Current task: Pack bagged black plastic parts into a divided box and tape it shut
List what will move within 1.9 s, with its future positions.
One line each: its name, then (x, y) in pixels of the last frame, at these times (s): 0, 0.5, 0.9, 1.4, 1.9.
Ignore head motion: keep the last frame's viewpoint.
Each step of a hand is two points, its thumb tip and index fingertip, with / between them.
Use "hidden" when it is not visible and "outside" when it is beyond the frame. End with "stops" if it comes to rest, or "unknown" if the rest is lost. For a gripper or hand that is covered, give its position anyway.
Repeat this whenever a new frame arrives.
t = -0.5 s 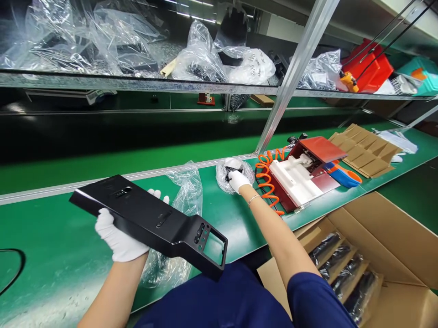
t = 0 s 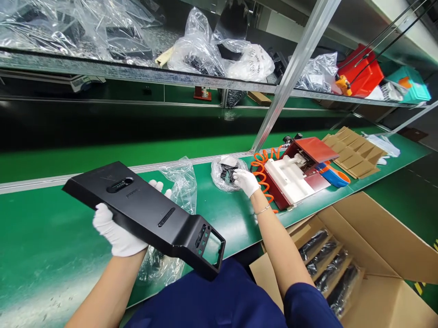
long black plastic housing panel: (151, 216) (163, 215) (186, 215) (191, 219) (194, 221)
small black plastic insert: hidden (230, 183) (205, 179) (175, 181) (177, 179)
left hand: (99, 204)/(134, 179) (117, 202)/(153, 176) (146, 194)/(179, 175) (159, 195)/(182, 183) (162, 197)/(186, 187)
right hand: (234, 172)/(236, 171) (231, 178)/(239, 178) (205, 177)/(210, 175) (176, 183)/(186, 177) (177, 174)/(187, 176)

